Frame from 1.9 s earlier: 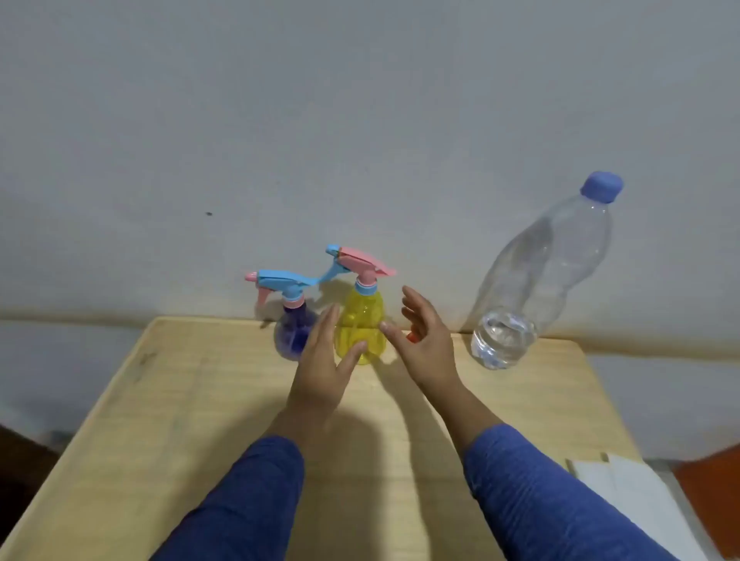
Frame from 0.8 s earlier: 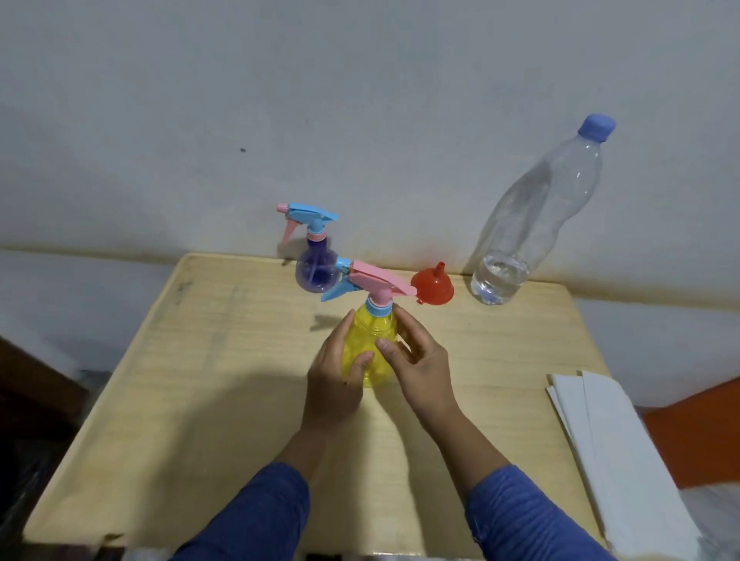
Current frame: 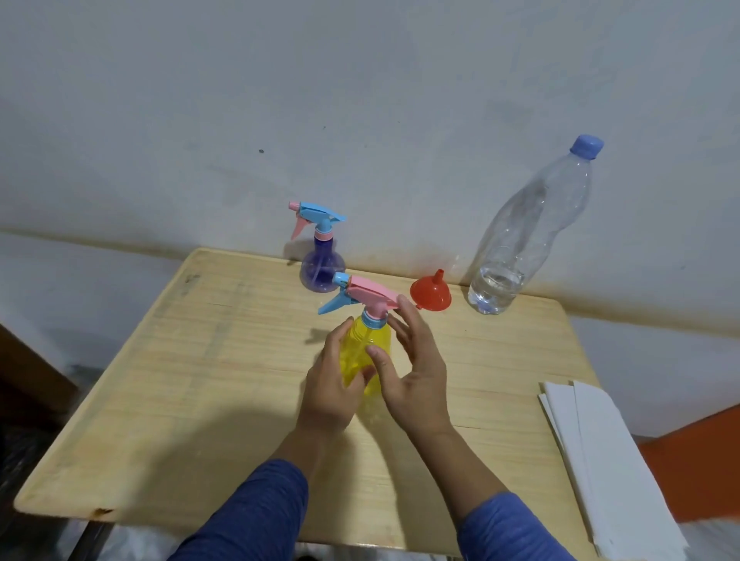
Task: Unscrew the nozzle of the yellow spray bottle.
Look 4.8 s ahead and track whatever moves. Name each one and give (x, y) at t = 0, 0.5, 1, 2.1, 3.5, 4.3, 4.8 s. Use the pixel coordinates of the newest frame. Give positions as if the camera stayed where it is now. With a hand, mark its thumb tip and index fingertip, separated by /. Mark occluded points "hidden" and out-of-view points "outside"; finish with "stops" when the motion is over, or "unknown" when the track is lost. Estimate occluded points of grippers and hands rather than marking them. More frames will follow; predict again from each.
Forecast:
pink spray nozzle with blue trigger: (370, 295) (366, 295) (363, 294) (380, 308) (378, 306) (371, 178) (454, 194)
right hand: (373, 345)/(400, 292) (371, 322)/(376, 288) (363, 319)/(371, 283) (373, 327)/(393, 270) (370, 327)/(386, 267) (370, 215)/(397, 152) (444, 222)/(471, 179)

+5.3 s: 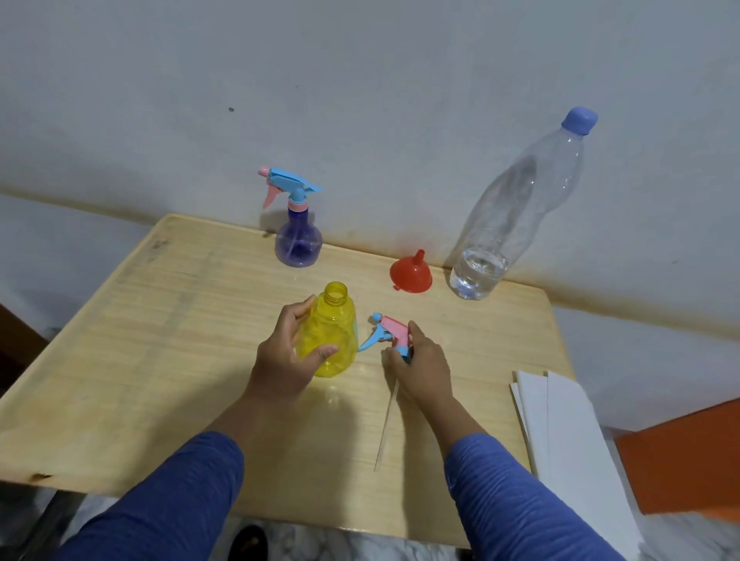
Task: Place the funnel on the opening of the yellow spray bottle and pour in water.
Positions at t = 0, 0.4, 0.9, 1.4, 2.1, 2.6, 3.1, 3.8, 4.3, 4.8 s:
red funnel: (410, 273) (410, 273) (402, 265) (413, 271) (405, 241) (341, 254) (327, 272) (338, 273) stops
left hand: (338, 347)/(317, 300) (341, 345)/(315, 297) (339, 340)/(316, 296) (341, 343)/(317, 296) (340, 347)/(316, 298) (339, 347)/(319, 303) (336, 347)/(316, 304) (337, 346)/(317, 300) (288, 328)/(276, 297) (320, 169)/(292, 157)
right hand: (390, 346)/(412, 319) (398, 299)/(422, 271) (402, 284)/(408, 257) (405, 294)/(425, 284) (397, 263)/(436, 216) (333, 288)/(370, 237) (309, 310)/(345, 239) (324, 324)/(362, 237) (409, 295)/(414, 291) (478, 211)/(494, 216)

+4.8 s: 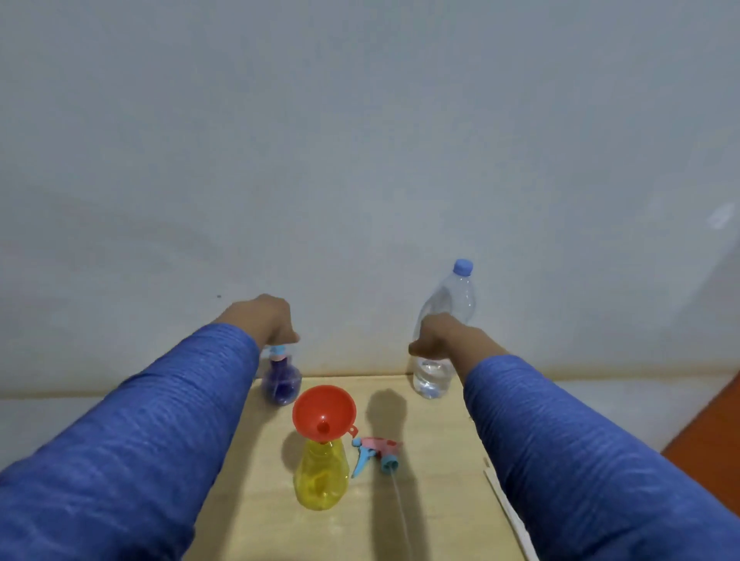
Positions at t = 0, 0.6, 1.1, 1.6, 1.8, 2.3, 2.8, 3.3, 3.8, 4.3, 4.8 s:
large clear plastic water bottle: (444, 324) (444, 324) (457, 332) (467, 407) (468, 411) (470, 410) (470, 409) (475, 405) (478, 404) (466, 400) (420, 410)
blue bottle cap: (462, 267) (462, 267) (471, 274) (489, 327) (488, 334) (491, 334) (504, 314) (504, 475) (486, 501) stops
left hand: (298, 337)/(275, 330) (467, 297)/(435, 267) (485, 312)/(456, 279) (502, 383)/(470, 333) (498, 390)/(470, 335) (501, 395)/(468, 342) (500, 396)/(468, 341) (506, 403)/(470, 340) (510, 403)/(471, 341) (460, 427)/(434, 390) (338, 474)/(283, 458)
right hand: (413, 343)/(427, 341) (468, 272)/(472, 250) (464, 279)/(467, 268) (470, 329)/(491, 329) (476, 338)/(479, 325) (481, 341)/(477, 310) (501, 323)/(492, 294) (498, 484)/(498, 462) (480, 468)/(502, 419) (449, 411)/(502, 348) (400, 425)/(396, 346)

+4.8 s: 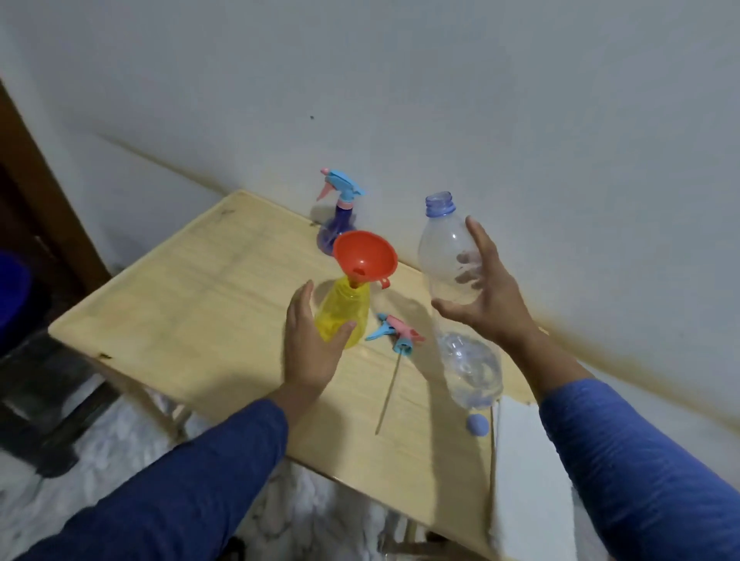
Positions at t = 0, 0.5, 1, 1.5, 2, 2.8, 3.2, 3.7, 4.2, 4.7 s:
large clear plastic water bottle: (459, 303) (490, 309) (493, 288) (489, 282) (489, 280) (497, 286) (511, 288) (507, 299) (514, 290) (514, 290)
left hand: (353, 320)/(310, 283) (360, 315)/(333, 279) (361, 316)/(334, 278) (360, 316)/(333, 279) (361, 316)/(334, 278) (360, 317)/(336, 279) (361, 317)/(335, 281) (361, 317)/(335, 283) (359, 318)/(338, 276) (355, 310)/(342, 276)
right hand: (431, 304)/(469, 219) (457, 316)/(431, 235) (465, 306)/(422, 230) (475, 301)/(420, 233) (476, 296)/(420, 231) (462, 290)/(474, 201) (488, 281)/(577, 222) (478, 298)/(592, 255) (417, 284)/(451, 249) (370, 278)/(376, 268)

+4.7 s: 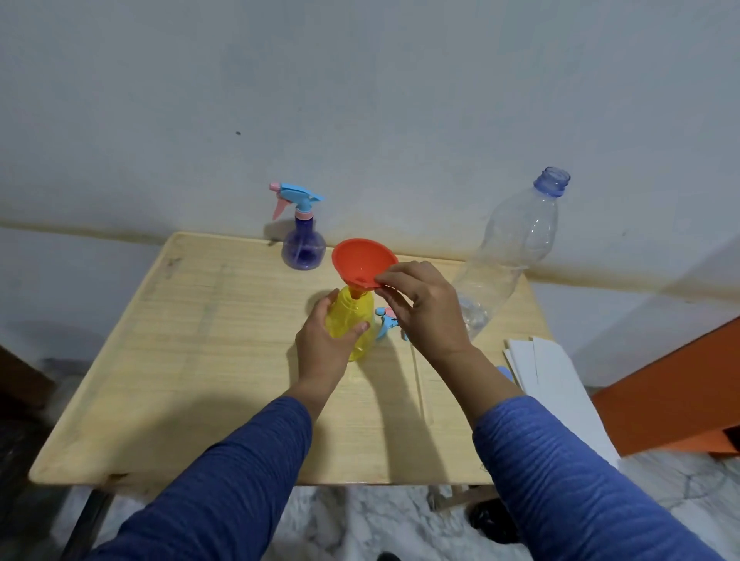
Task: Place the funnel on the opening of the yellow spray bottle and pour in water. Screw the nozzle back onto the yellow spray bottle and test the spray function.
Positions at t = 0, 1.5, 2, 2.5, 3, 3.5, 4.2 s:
pink spray nozzle with blue trigger: (392, 317) (392, 317) (392, 317) (395, 316) (397, 300) (430, 123) (388, 108)
red funnel: (364, 264) (376, 265) (380, 279) (386, 290) stops
right hand: (379, 288)/(380, 276) (393, 266)/(390, 262) (396, 275)/(393, 259) (401, 322)/(406, 311) (407, 310)/(415, 299) (426, 162)/(452, 145) (390, 148)/(425, 128)

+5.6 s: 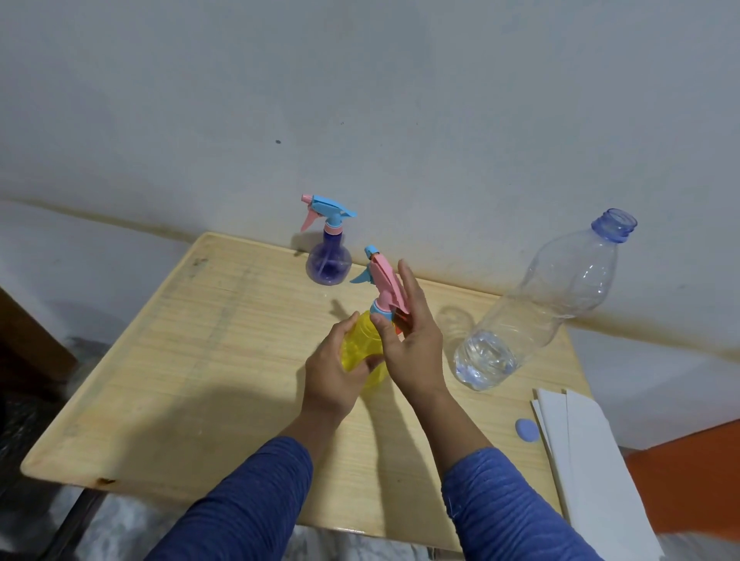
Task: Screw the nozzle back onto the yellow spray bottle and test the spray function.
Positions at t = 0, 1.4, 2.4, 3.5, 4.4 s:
pink spray nozzle with blue trigger: (385, 281) (393, 285) (394, 288) stops
right hand: (373, 313)/(399, 261) (369, 316)/(376, 273) (365, 312)/(384, 266) (362, 317)/(376, 270) (368, 315)/(434, 257)

